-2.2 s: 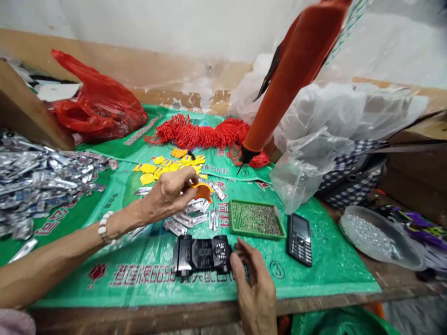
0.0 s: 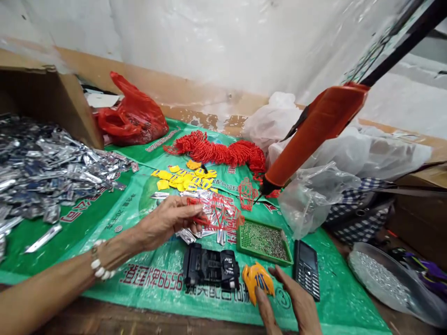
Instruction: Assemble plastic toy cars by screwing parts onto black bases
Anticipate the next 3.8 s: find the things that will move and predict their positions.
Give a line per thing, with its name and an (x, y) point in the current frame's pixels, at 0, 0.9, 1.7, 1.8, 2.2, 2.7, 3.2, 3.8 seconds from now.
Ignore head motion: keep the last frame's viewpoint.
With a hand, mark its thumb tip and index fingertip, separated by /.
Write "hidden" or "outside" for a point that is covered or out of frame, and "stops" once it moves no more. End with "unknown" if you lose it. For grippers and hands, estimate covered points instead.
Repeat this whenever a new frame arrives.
black toy car base: (212, 267) (200, 271) (200, 259) (191, 266) (190, 267) (201, 272) (204, 277) (204, 277)
red plastic roll cage: (217, 213) (209, 267) (225, 260) (203, 271) (197, 264) (203, 271) (205, 275) (207, 276)
left hand: (206, 206)/(205, 220) (182, 288)/(202, 235) (196, 282)/(201, 226) (198, 285)/(200, 228) (197, 290)/(197, 227) (196, 296)/(202, 225) (198, 300)/(206, 230) (205, 307)/(212, 242)
right hand: (260, 287)/(275, 266) (214, 280)/(210, 255) (218, 243)/(224, 231) (211, 241)/(215, 240) (205, 241)/(215, 238) (206, 287)/(207, 255) (208, 285)/(211, 258) (206, 292)/(210, 261)

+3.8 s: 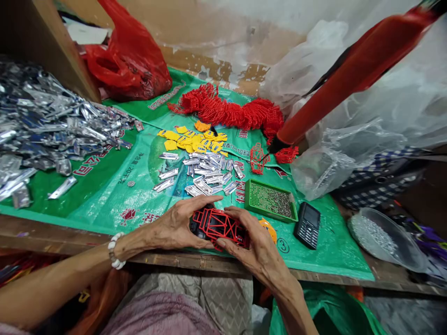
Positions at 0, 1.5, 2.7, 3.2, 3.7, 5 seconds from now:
black toy car base: (215, 227) (221, 224) (217, 222) (220, 213) (225, 230) (218, 223)
red plastic roll cage: (219, 226) (226, 222) (217, 219) (218, 205) (228, 228) (224, 221)
orange toy car hood: (267, 231) (261, 233) (239, 210) (209, 226) (218, 212) (203, 214)
left hand: (218, 248)/(225, 199) (221, 236)/(225, 220) (218, 243)/(218, 178) (190, 218)/(219, 210) (206, 219)/(228, 204) (203, 230)/(206, 209)
right hand: (218, 237)/(221, 215) (263, 242)/(254, 230) (242, 205)/(243, 194) (214, 216)/(222, 191) (228, 204)/(229, 203) (226, 220)/(226, 210)

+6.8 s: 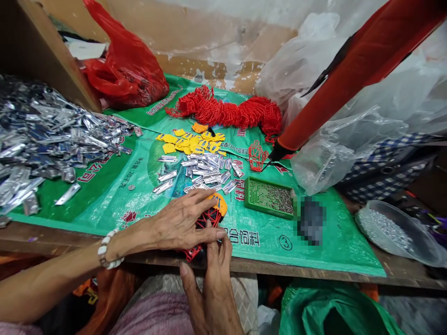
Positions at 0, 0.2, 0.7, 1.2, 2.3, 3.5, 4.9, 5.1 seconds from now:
black toy car base: (203, 229) (200, 225) (206, 215) (208, 217) (209, 243) (206, 240) (210, 241) (212, 245)
red plastic roll cage: (202, 229) (200, 225) (205, 214) (205, 216) (196, 233) (194, 231) (196, 235) (196, 236)
orange toy car hood: (218, 206) (211, 203) (223, 211) (224, 211) (233, 211) (228, 207) (235, 213) (237, 216)
left hand: (223, 234)/(220, 206) (211, 240)/(219, 205) (194, 221)/(228, 212) (214, 227)/(221, 211) (221, 213)/(227, 212) (217, 204)/(225, 213) (224, 216)/(223, 215) (228, 219)/(231, 217)
right hand: (190, 263)/(208, 227) (204, 264)/(208, 231) (223, 206)/(226, 200) (231, 205)/(230, 196) (229, 219)/(224, 203) (235, 217)/(239, 243) (236, 220)/(246, 205) (234, 222)/(239, 226)

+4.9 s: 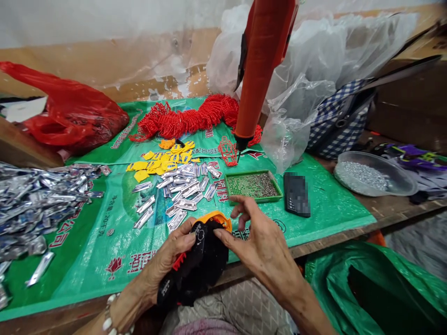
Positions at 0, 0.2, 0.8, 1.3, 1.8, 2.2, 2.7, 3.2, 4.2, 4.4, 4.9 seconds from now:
black toy car base: (196, 262) (196, 267) (194, 264) (204, 247) (206, 242) hidden hidden hidden (198, 247) (197, 249) (185, 255)
red plastic roll cage: (179, 262) (177, 264) (180, 265) (203, 245) (206, 239) (209, 240) hidden hidden (198, 245) (196, 247) (183, 253)
orange toy car hood: (214, 221) (215, 224) (212, 254) (217, 239) (218, 238) (219, 239) (223, 228) (216, 238) (215, 238) (212, 240) (202, 243)
yellow toy car roof: hidden hidden hidden hidden hidden hidden hidden (176, 163) (246, 234) (244, 236) (215, 237)
left hand: (200, 231)/(205, 228) (200, 235)/(214, 226) (203, 273)/(207, 250) (215, 264)/(218, 238) (218, 260)/(215, 246) (218, 255)/(214, 244) (223, 239)/(218, 229) (218, 249)/(214, 236) (202, 255)/(212, 235) (203, 254)/(208, 228) (193, 266)/(172, 219)
right hand: (217, 228)/(224, 208) (214, 232)/(221, 234) (217, 251)/(207, 242) (214, 230)/(219, 219) (213, 216)/(221, 221) (189, 195)/(198, 205) (171, 171)/(172, 164) (170, 168)/(172, 162) (241, 239)/(247, 232) (240, 240)/(244, 233) (216, 246)/(218, 231)

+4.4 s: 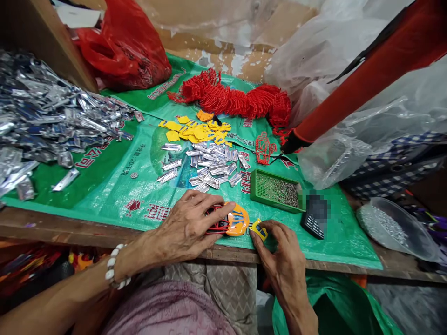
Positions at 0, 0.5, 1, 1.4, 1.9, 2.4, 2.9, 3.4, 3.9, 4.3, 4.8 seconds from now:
black toy car base: (218, 222) (209, 223) (204, 225) (206, 224) (206, 223) (205, 224) (210, 226) (216, 222) (223, 222) hidden hidden
red plastic roll cage: (217, 221) (208, 220) (202, 221) (203, 220) (202, 220) (202, 220) (207, 221) (212, 220) (222, 221) hidden hidden
yellow toy car roof: (258, 230) (246, 220) (207, 218) (209, 218) (209, 218) (209, 218) stops
left hand: (222, 229)/(236, 209) (209, 235)/(210, 187) (205, 231)/(206, 182) (208, 230)/(209, 183) (207, 230)/(211, 183) (204, 229)/(210, 191) (205, 230)/(218, 219) (215, 238)/(218, 223) (226, 232)/(230, 217) (213, 234)/(236, 223) (212, 222)/(235, 225)
right hand: (255, 232)/(258, 227) (244, 228)/(252, 216) (205, 228)/(204, 211) (209, 224)/(208, 208) (207, 227)/(207, 209) (205, 227)/(207, 210) (204, 226)/(213, 200) (244, 225)/(249, 204) (239, 226)/(240, 208) (242, 228)/(241, 209) (357, 92)/(397, 65)

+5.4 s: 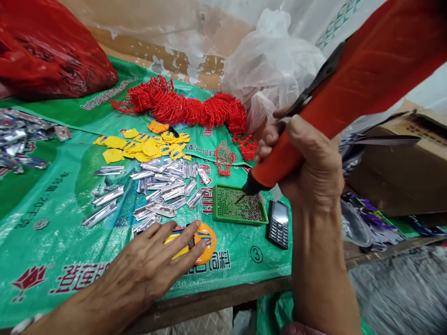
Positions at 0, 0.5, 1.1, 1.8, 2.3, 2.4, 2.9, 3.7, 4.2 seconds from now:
yellow toy car roof: (177, 245) (184, 238) stops
red electric screwdriver: (349, 98) (349, 121) (324, 126) (286, 176) (272, 182) hidden hidden (308, 153) (290, 159)
left hand: (174, 248)/(201, 243) (185, 242)/(209, 239) (187, 244)/(208, 238) (184, 243)/(211, 238) (190, 243)/(211, 237) (188, 244)/(211, 238) (187, 246)/(210, 240) (180, 243)/(210, 239) (181, 246)/(210, 240)
right hand: (278, 118)/(276, 119) (269, 144)/(275, 143) (255, 146)/(263, 146) (292, 136)/(286, 133) (299, 129)/(271, 140) (264, 148)/(265, 144) (253, 159)/(260, 154) (267, 155)/(276, 153) (256, 161)/(267, 156)

